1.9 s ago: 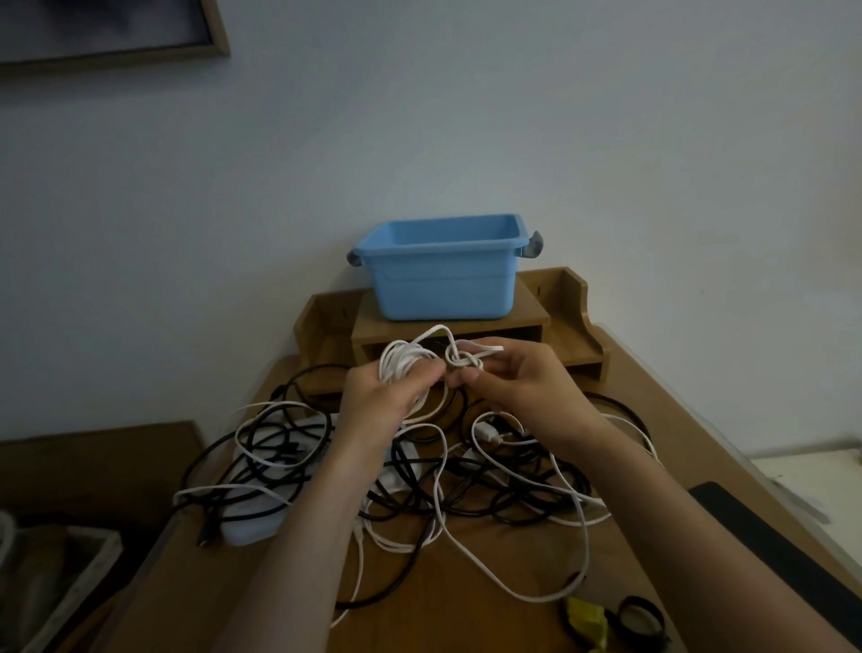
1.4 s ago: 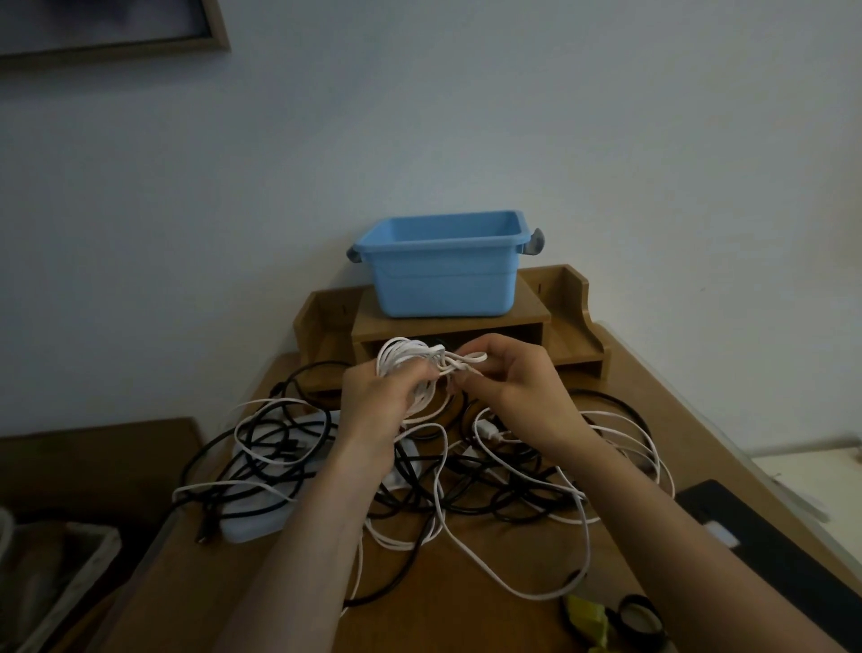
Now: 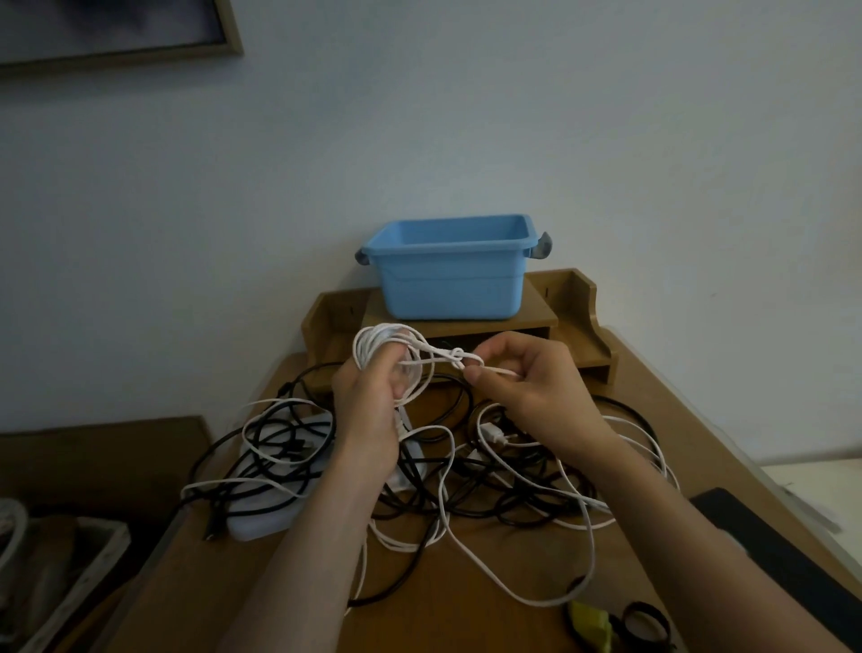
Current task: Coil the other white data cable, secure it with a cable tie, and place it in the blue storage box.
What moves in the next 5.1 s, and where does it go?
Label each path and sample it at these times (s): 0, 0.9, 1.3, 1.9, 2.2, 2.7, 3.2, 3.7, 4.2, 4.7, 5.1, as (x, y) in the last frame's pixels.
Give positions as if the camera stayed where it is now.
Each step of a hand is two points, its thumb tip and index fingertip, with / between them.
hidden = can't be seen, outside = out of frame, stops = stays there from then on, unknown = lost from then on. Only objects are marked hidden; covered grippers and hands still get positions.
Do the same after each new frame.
white data cable: (396, 359) (387, 360) (402, 365) (426, 377) (431, 382) (428, 386) (424, 403) (431, 417) (427, 416) (449, 422) (435, 397)
left hand: (409, 346)/(405, 361) (414, 343)/(417, 360) (411, 356)/(437, 362) (432, 368)/(457, 381) (432, 364)/(441, 389) (441, 355)/(441, 391) (448, 377)/(438, 413) (445, 377)/(431, 414) (443, 368)/(453, 413) (471, 401)/(464, 439) (425, 378)/(453, 404)
right hand: (466, 366)/(468, 367) (491, 346)/(493, 348) (475, 360)/(480, 367) (445, 371)/(454, 363) (468, 377)/(461, 361) (467, 381)/(454, 378) (498, 377)/(504, 376) (500, 361)/(500, 354) (493, 370)/(480, 372) (466, 371)/(452, 373) (434, 416)/(439, 369)

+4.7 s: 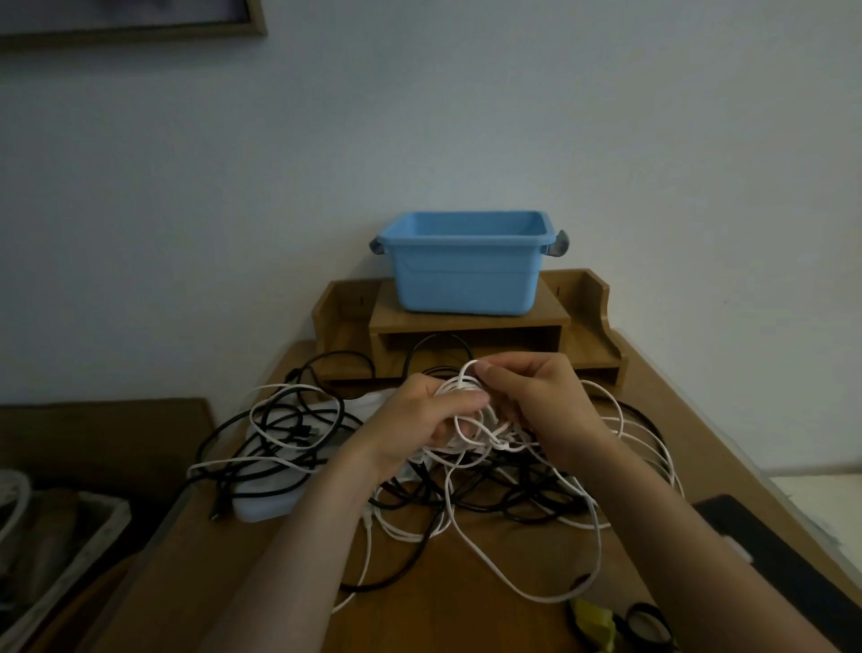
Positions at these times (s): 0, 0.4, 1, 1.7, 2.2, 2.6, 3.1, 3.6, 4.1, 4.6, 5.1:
white data cable: (462, 415) (448, 389) (464, 415) (483, 422) (496, 374) (529, 301) (492, 335) (457, 388) (372, 337) (346, 347) (396, 353)
left hand: (485, 394)/(478, 432) (439, 369)/(466, 397) (458, 392)/(453, 421) (473, 381)/(507, 362) (469, 366)/(456, 379) (506, 402)/(496, 402) (471, 362)/(485, 358) (468, 362)/(475, 380) (345, 314)/(361, 321) (318, 306)/(340, 326) (385, 317)/(396, 342)
right hand: (481, 365)/(467, 366) (448, 407)/(454, 361) (456, 434)/(461, 414) (491, 406)/(501, 419) (512, 359)/(515, 387) (539, 314)/(521, 324) (510, 338)/(494, 351) (476, 372)/(463, 393) (461, 395)/(446, 404) (522, 353)/(512, 376) (487, 381)/(471, 370)

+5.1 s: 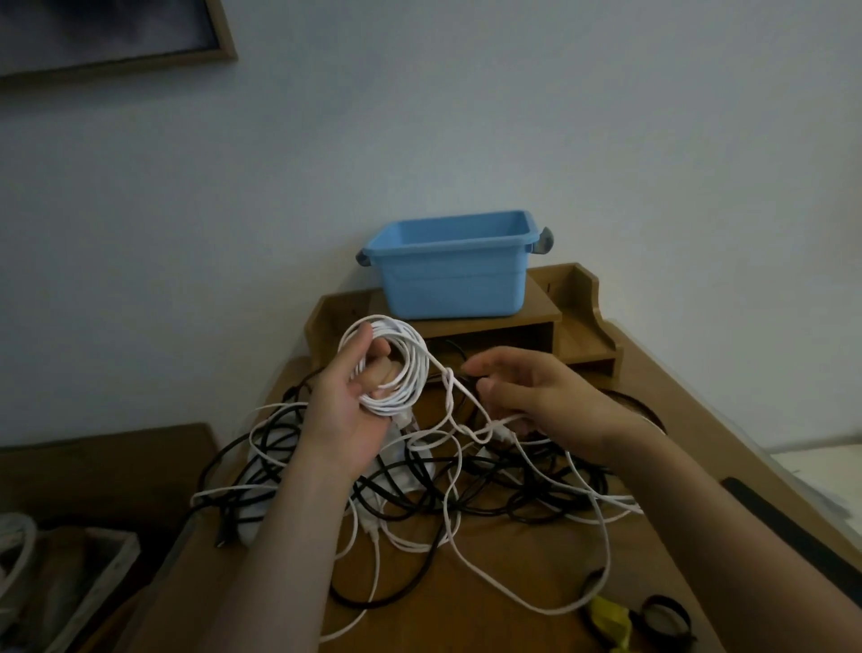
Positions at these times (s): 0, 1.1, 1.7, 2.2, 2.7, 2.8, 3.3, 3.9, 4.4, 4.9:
white data cable: (388, 365) (418, 394) (422, 401) (435, 415) (439, 396) (439, 394) (451, 401) (482, 424) (482, 405) (524, 327)
left hand: (374, 330)/(387, 354) (426, 371)/(412, 391) (441, 372)/(439, 395) (438, 386)/(448, 416) (440, 376)/(446, 402) (437, 373)/(452, 396) (446, 379)/(465, 392) (475, 383)/(485, 387) (462, 368)/(468, 363) (470, 408)/(459, 348)
right hand: (481, 385)/(465, 375) (485, 415)/(480, 406) (482, 387)/(480, 391) (488, 372)/(480, 382) (467, 401)/(465, 399) (465, 388)/(473, 373) (480, 385)/(454, 368) (472, 406)/(482, 420) (480, 389)/(489, 401) (532, 322)/(518, 343)

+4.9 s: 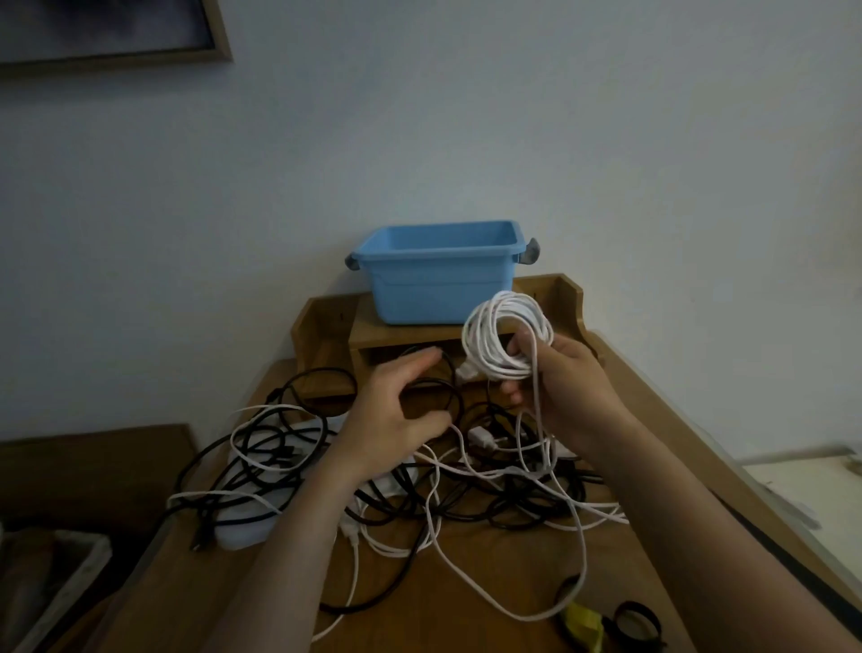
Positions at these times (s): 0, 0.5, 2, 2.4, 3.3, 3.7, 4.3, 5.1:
white data cable: (506, 335) (449, 408) (406, 393) (324, 368) (405, 382) (307, 362) (435, 418) (362, 370)
left hand: (452, 414)/(443, 354) (458, 398)/(468, 383) (383, 343)/(382, 374) (272, 326)/(301, 329) (395, 324)/(406, 362) (268, 320)/(286, 312) (432, 376)/(435, 431) (350, 337)/(374, 328)
right hand: (515, 331)/(501, 350) (454, 383)/(445, 413) (490, 354)/(473, 402) (507, 362)/(509, 398) (437, 405)/(425, 391) (470, 401)/(479, 421) (508, 307)/(495, 349) (539, 351)/(537, 359)

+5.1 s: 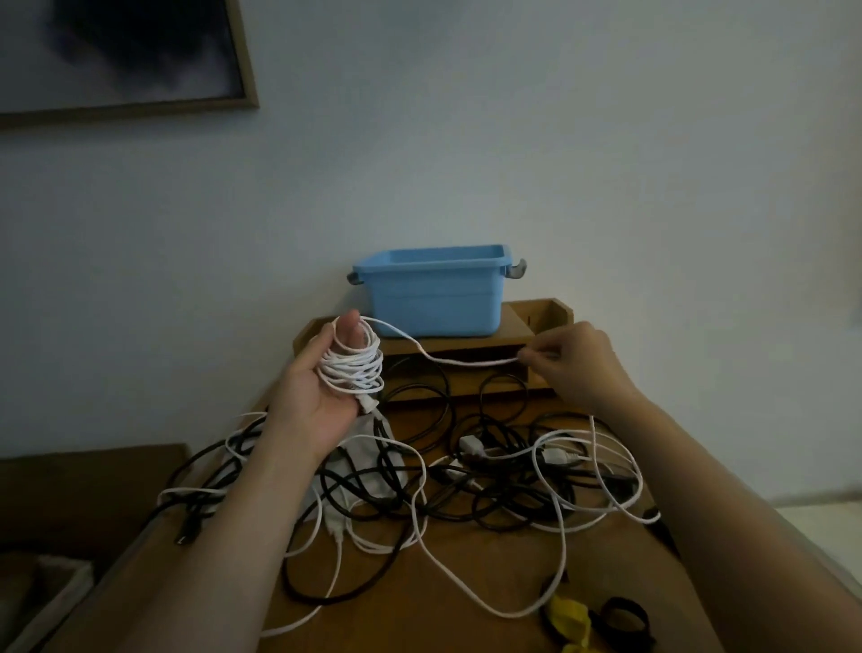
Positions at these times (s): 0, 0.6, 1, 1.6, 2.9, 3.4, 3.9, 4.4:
white data cable: (352, 359) (401, 368) (442, 395) (418, 411) (408, 408) (353, 348) (296, 342) (433, 418)
left hand: (341, 326)/(363, 318) (413, 349)/(435, 351) (459, 372)/(469, 401) (430, 370)/(415, 404) (412, 350)/(444, 413) (313, 314)/(320, 340) (291, 310)/(308, 308) (431, 345)/(464, 414)
right hand: (521, 347)/(519, 357) (423, 405)/(412, 409) (446, 348)/(447, 352) (428, 389)/(420, 394) (455, 334)/(454, 346) (482, 368)/(481, 370) (453, 378)/(456, 387) (445, 339)/(448, 352)

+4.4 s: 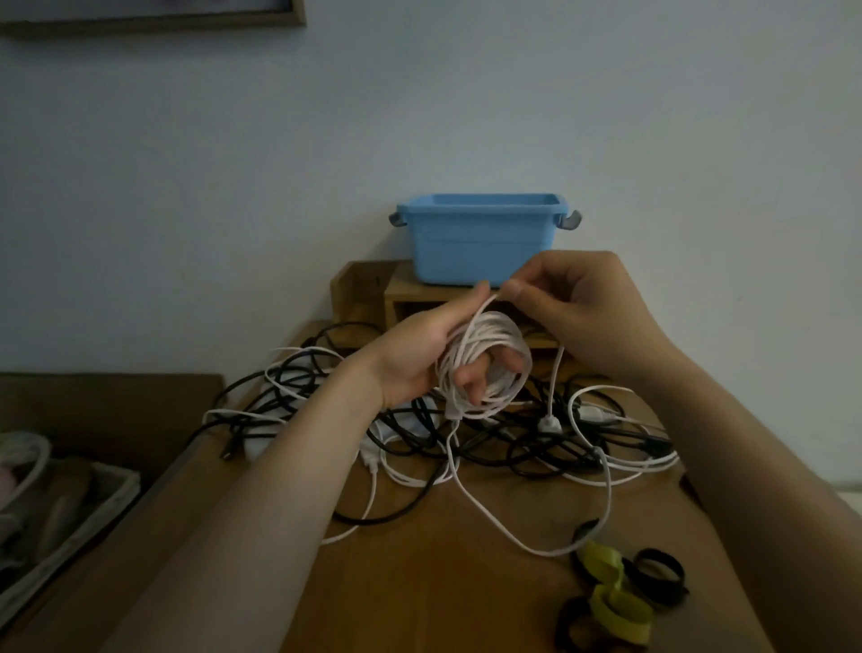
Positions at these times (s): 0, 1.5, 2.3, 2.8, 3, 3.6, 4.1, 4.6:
white data cable: (485, 364) (467, 349) (567, 528) (773, 462) (814, 457) (703, 416) (710, 417) (710, 429)
yellow cable tie: (613, 591) (613, 591) (613, 591) (613, 591) (613, 591) (618, 588) (589, 573) (562, 611)
left hand: (490, 288)/(517, 363) (479, 293)/(495, 345) (607, 417)/(576, 513) (559, 557)/(573, 583) (569, 550)/(595, 511) (592, 568)/(608, 562) (590, 536)/(600, 531) (630, 539)/(655, 546)
right hand: (505, 284)/(507, 298) (488, 308)/(481, 311) (570, 489)/(542, 450) (784, 414)/(738, 413) (829, 417)/(794, 405) (715, 380)/(688, 362) (735, 398)/(720, 381) (742, 417)/(732, 400)

